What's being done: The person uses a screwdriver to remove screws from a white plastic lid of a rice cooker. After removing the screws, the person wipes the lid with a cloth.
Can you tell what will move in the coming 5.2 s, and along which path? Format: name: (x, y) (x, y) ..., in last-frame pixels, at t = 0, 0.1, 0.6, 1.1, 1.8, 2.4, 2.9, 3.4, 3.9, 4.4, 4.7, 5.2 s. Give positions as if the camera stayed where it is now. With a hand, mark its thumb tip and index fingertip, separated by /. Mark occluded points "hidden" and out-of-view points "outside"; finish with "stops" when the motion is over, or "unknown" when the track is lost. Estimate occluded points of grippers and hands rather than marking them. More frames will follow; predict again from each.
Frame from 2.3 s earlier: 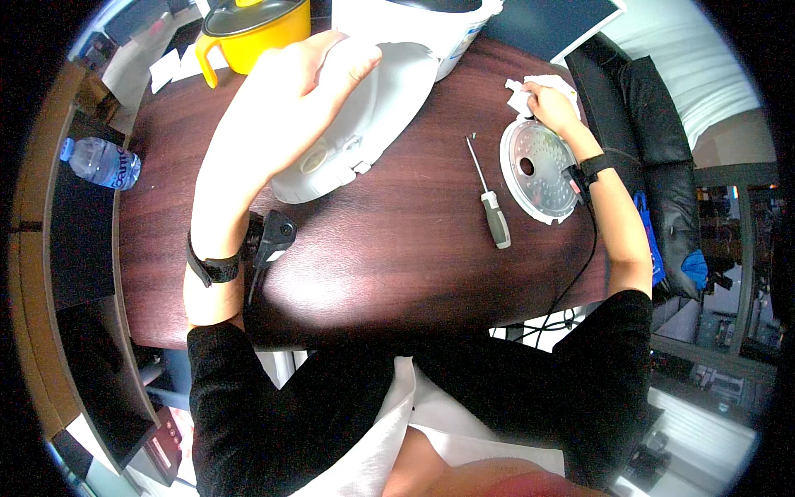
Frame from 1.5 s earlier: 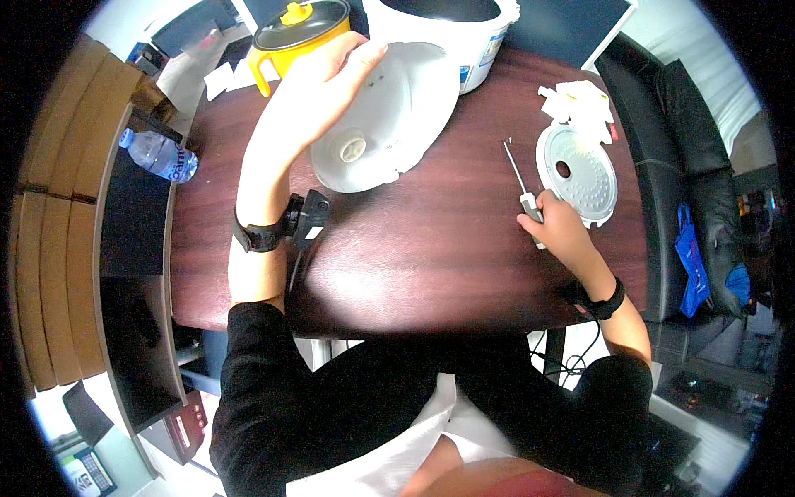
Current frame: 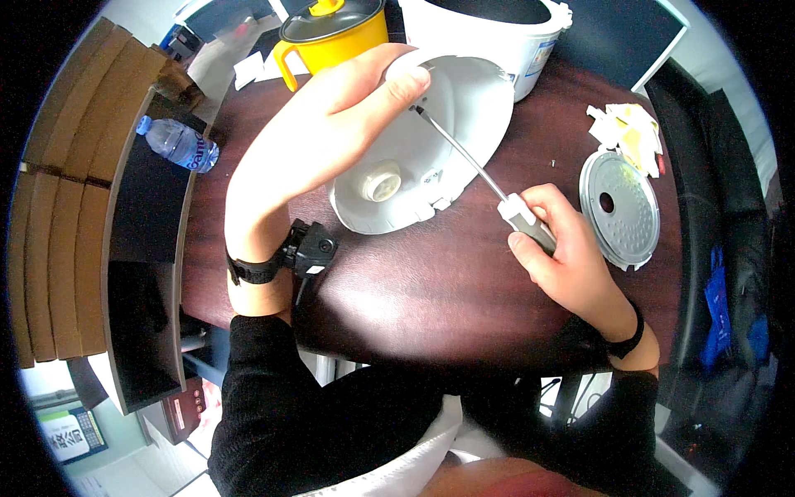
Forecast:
white plastic rice cooker lid: (425, 139) (429, 146) (437, 146) (436, 146) (451, 131) (426, 147) (388, 157) (435, 156) (430, 110) (442, 111) stops
screwdriver with grey and white handle: (511, 206) (517, 213) (519, 215) (524, 229) (492, 250) (447, 249) (522, 225) (560, 141) (584, 148) (478, 223) (466, 211) (461, 207)
left hand: (426, 72)/(425, 69) (442, 90)/(440, 82) (461, 85)/(449, 64) (463, 90)/(457, 68) (460, 104)/(466, 62) (383, 86)/(397, 77) (375, 85)/(375, 73) (386, 162)/(387, 102) (370, 103)/(367, 80) (387, 102)/(386, 81) stops
right hand: (512, 238)/(521, 215) (519, 246)/(531, 221) (519, 247)/(535, 224) (520, 251)/(535, 231) (491, 233)/(483, 224) (458, 241)/(451, 222) (513, 215)/(525, 174) (536, 134)/(547, 134) (556, 148)/(550, 126) (502, 211)/(470, 199) (502, 200)/(459, 195) (501, 194)/(449, 190)

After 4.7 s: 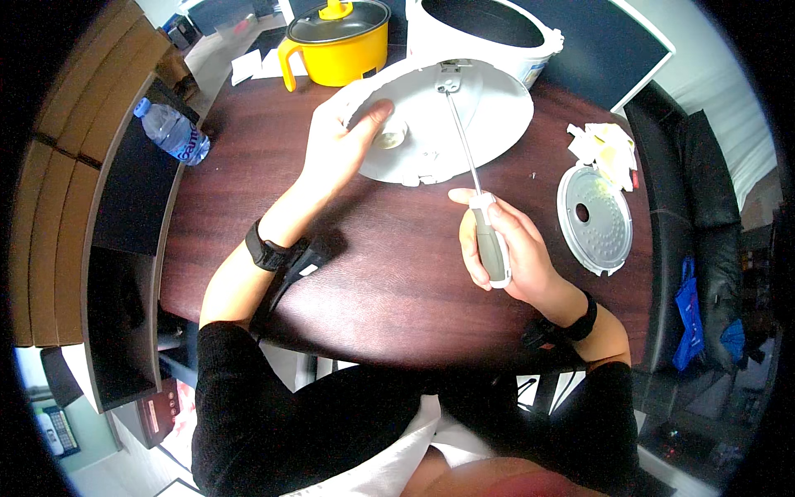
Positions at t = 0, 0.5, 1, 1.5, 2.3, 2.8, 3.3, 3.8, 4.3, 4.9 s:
screwdriver with grey and white handle: (479, 198) (475, 196) (467, 203) (487, 187) (547, 154) (508, 181) (515, 163) (495, 189) (542, 152) (495, 184)
right hand: (492, 202)/(451, 197) (491, 197)/(443, 192) (487, 199)/(441, 204) (498, 184)/(468, 196) (543, 163)/(559, 154) (521, 172)/(489, 194) (511, 166)/(514, 177) (508, 179)/(474, 203) (533, 160)/(554, 155) (504, 176)/(477, 202)

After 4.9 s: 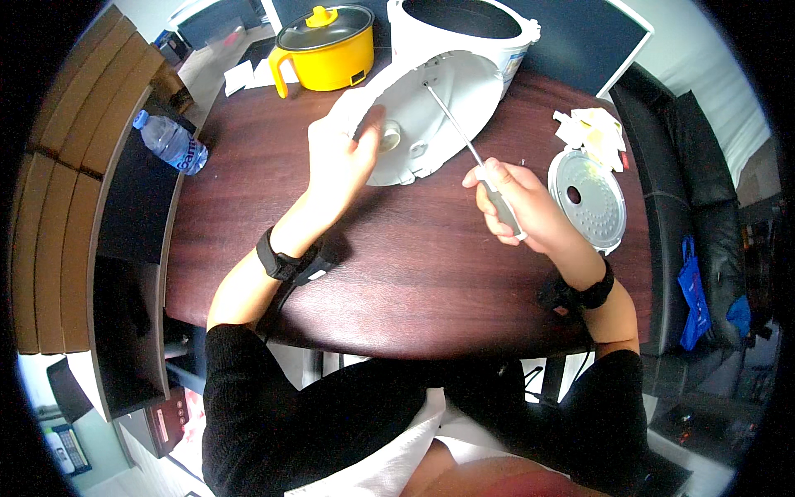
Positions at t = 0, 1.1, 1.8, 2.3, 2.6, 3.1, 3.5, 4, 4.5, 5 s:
screwdriver with grey and white handle: (482, 169) (516, 145) (483, 160) (493, 166) (486, 166) (505, 161) (502, 151) (532, 151) (495, 174) (490, 174)
right hand: (490, 160)/(467, 187) (509, 149)/(519, 157) (480, 157)/(477, 181) (499, 153)/(485, 189) (492, 156)/(480, 186) (507, 150)/(501, 180) (500, 151)/(503, 175) (525, 155)/(546, 170) (506, 161)/(489, 198) (497, 161)/(481, 200)

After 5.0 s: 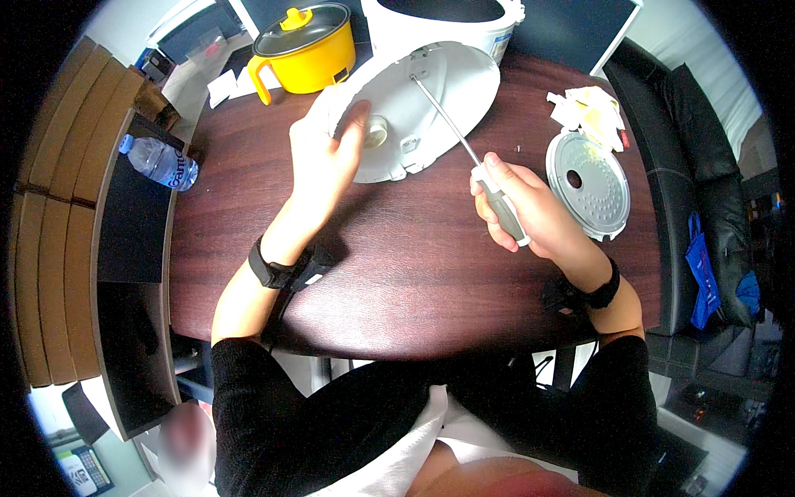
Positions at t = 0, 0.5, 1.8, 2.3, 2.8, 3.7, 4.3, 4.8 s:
screwdriver with grey and white handle: (481, 169) (514, 134) (508, 147) (518, 167) (499, 209) stops
small metal screw: (414, 77) (414, 80) (417, 81) (413, 79) (410, 76) (496, 123) (527, 144) (519, 143)
right hand: (490, 152)/(476, 195) (505, 142)/(523, 136) (500, 155)/(515, 154) (514, 173)/(532, 179) (498, 216)/(509, 204) (410, 84)/(429, 86) (526, 140)/(542, 150) (522, 110)/(530, 91)

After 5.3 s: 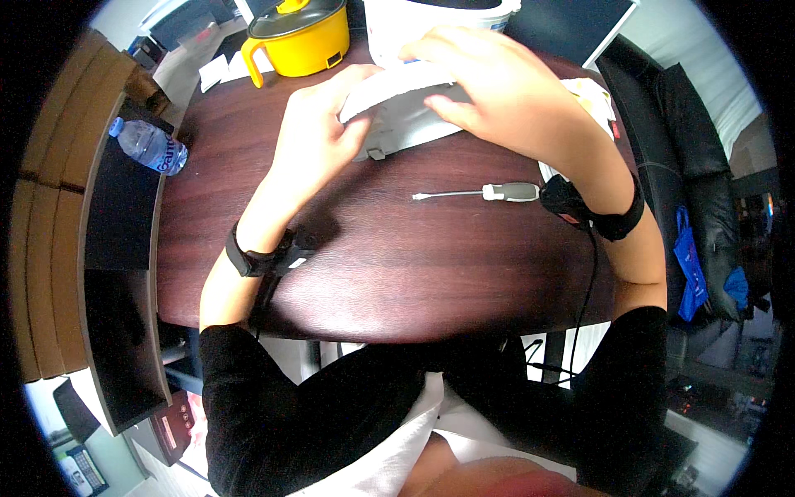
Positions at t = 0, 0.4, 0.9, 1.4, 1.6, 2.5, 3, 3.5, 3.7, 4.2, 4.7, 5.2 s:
white plastic rice cooker lid: (404, 109) (427, 89) (418, 51) (384, 73) (388, 83) (394, 97) (395, 98) stops
screwdriver with grey and white handle: (488, 193) (488, 193) (488, 193) (488, 193) (487, 192) (467, 135) (468, 142) (469, 143) (469, 144) (467, 148) (466, 149) (477, 142)
left hand: (367, 109)/(382, 74) (391, 100)/(357, 44) (367, 87)/(369, 75) (324, 84)/(334, 70) (332, 85)/(344, 72) (347, 98)/(356, 69) (347, 101)/(359, 74) (350, 100)/(360, 75) (346, 100)/(359, 76) (340, 99)/(357, 77) (345, 100)/(359, 77) (347, 106)/(365, 78)
right hand: (437, 87)/(417, 54) (490, 46)/(476, 33) (499, 70)/(483, 62) (480, 170)/(482, 146) (506, 205)/(504, 175) (488, 156)/(471, 165) (485, 163)/(471, 173) (489, 165)/(469, 173) (489, 166)/(471, 174) (488, 170)/(470, 177) (483, 172)/(469, 177) (489, 166)/(494, 152)

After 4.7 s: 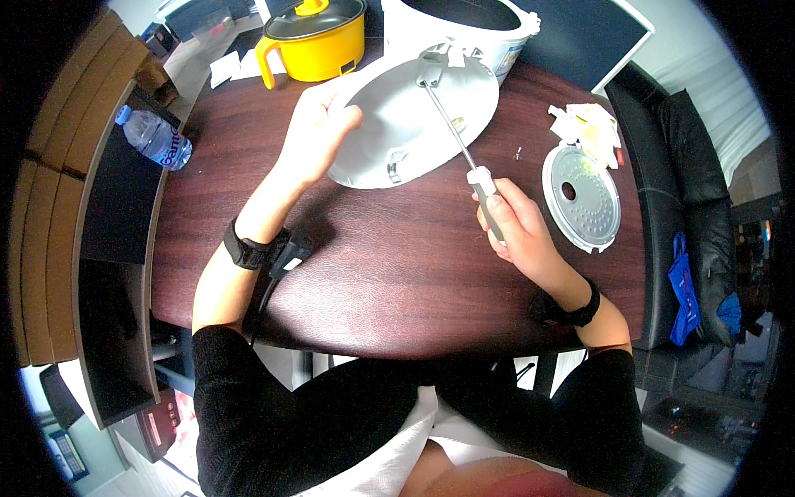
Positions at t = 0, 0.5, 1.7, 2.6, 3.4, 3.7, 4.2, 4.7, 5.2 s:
screwdriver with grey and white handle: (477, 174) (491, 167) (490, 165) (481, 172) (450, 180) (446, 181) (510, 130) (473, 170) (505, 136)
right hand: (490, 195)/(475, 199) (496, 190)/(502, 176) (506, 179)/(486, 188) (495, 181)/(481, 207) (462, 186)/(440, 223) (454, 183)/(437, 220) (512, 147)/(536, 152) (489, 169)/(476, 219) (501, 153)/(527, 158)

